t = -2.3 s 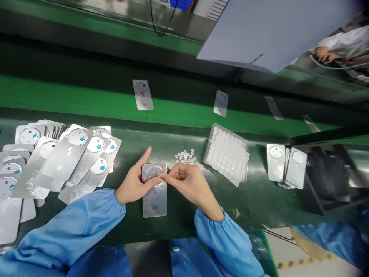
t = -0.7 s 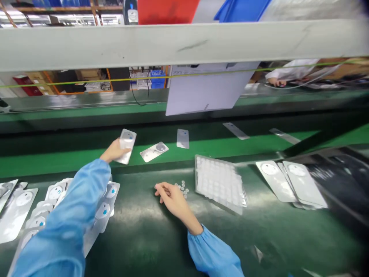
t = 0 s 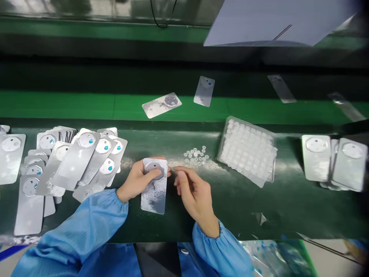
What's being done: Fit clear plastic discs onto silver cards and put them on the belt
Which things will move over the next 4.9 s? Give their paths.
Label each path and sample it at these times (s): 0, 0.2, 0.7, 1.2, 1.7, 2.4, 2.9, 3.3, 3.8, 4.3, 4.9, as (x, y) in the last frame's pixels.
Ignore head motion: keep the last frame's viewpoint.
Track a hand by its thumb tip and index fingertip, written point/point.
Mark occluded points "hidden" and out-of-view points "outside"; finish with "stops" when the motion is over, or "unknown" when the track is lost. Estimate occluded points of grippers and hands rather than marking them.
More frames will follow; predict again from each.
silver card: (154, 186) (151, 186) (151, 188) (153, 188) (151, 194) (149, 193) (149, 193) (155, 191) (159, 189) (158, 198) (172, 194)
left hand: (164, 171)/(165, 159) (163, 170)/(161, 155) (158, 168)/(162, 158) (159, 167)/(161, 155) (164, 174)/(163, 163) (152, 168)/(163, 164) (151, 165)/(160, 160) (151, 165)/(160, 160) (163, 173)/(160, 157) (163, 180)/(165, 163) (170, 179)/(174, 170)
right hand: (175, 174)/(169, 173) (168, 174)/(160, 167) (164, 172)/(160, 173) (234, 189)/(231, 190) (171, 180)/(163, 175) (163, 176)/(159, 174) (163, 178)/(159, 177) (175, 177)/(173, 180) (217, 207)/(214, 202) (167, 177)/(160, 171) (202, 185)/(198, 187)

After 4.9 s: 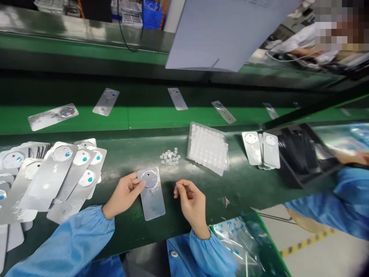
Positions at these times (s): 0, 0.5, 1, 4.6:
silver card: (151, 193) (150, 193) (154, 198) (254, 161)
silver card: (106, 102) (106, 102) (106, 102) (153, 181)
left hand: (151, 181)/(154, 173) (150, 181)/(142, 161) (153, 187)/(151, 169) (147, 167)/(147, 165)
right hand: (178, 183)/(176, 186) (264, 229)/(265, 232) (157, 184)/(155, 182) unknown

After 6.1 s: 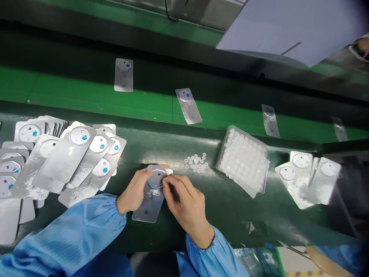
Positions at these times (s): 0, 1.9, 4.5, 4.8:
silver card: (151, 194) (155, 196) (158, 202) (152, 198)
left hand: (154, 170)/(168, 171) (160, 175)/(151, 149) (165, 180)/(155, 154) (161, 169)/(152, 145)
right hand: (166, 182)/(163, 183) (184, 261)/(174, 254) (171, 180)/(172, 188) (158, 185)/(160, 193)

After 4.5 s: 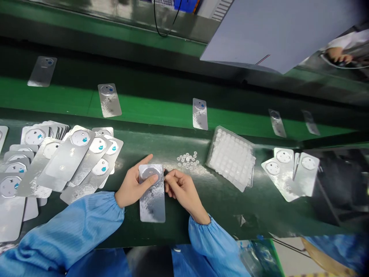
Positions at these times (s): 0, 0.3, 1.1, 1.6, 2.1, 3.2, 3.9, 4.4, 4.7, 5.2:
silver card: (152, 193) (143, 192) (98, 94) stops
silver card: (43, 72) (43, 72) (112, 135) (149, 169) (157, 189) (148, 194) (147, 198) (145, 197) (145, 195) (145, 190)
silver card: (110, 100) (110, 100) (110, 100) (94, 113) (76, 129) (83, 157) stops
clear plastic disc: hidden hidden hidden hidden hidden hidden hidden hidden (190, 167) (180, 179)
left hand: (158, 175)/(150, 154) (154, 165)/(146, 145) unknown
right hand: (164, 175)/(166, 184) (153, 180)/(155, 188) (140, 143)/(136, 145) (149, 173)/(147, 184) (165, 194)/(156, 184) (161, 184)/(153, 175) (163, 187)/(158, 187) unknown

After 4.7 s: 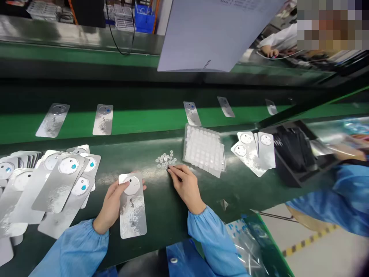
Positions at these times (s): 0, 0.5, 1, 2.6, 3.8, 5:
silver card: (132, 205) (138, 198) (144, 207) (160, 205) (131, 203) (25, 100)
silver card: (103, 119) (103, 119) (103, 119) (103, 119) (103, 119) outside
clear plastic disc: (169, 168) (160, 181) (149, 199) (145, 193) (144, 193) hidden
left hand: (131, 179)/(135, 172) (136, 183)/(124, 165) (150, 203)/(153, 192) (140, 197)/(143, 186) (146, 201)/(125, 167) (25, 109)/(23, 111)
right hand: (170, 170)/(165, 169) (165, 257)/(154, 254) (147, 198)/(152, 206) (149, 197)/(148, 197) (144, 194)/(147, 201) (145, 184)/(140, 187)

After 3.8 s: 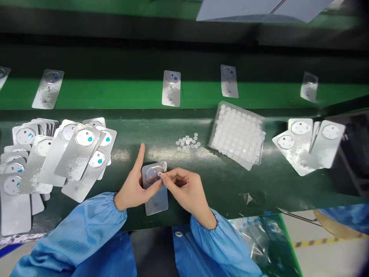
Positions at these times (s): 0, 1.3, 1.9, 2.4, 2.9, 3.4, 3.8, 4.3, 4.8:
silver card: (155, 189) (12, 32) stops
silver card: (48, 89) outside (144, 176) (147, 183) (143, 186) (146, 184) (146, 182) (150, 178) (152, 182)
left hand: (163, 183)/(142, 146) (31, 67)/(31, 72) (150, 158)/(148, 159) (148, 161)/(149, 165) (141, 159)/(142, 160) (146, 159)/(150, 158) (145, 159)/(149, 158) (152, 166)/(144, 144) (163, 180)/(166, 171)
right hand: (161, 176)/(163, 183) (164, 166)/(156, 168) (153, 180)/(147, 169) (155, 165)/(145, 160) (164, 170)/(154, 173) unknown

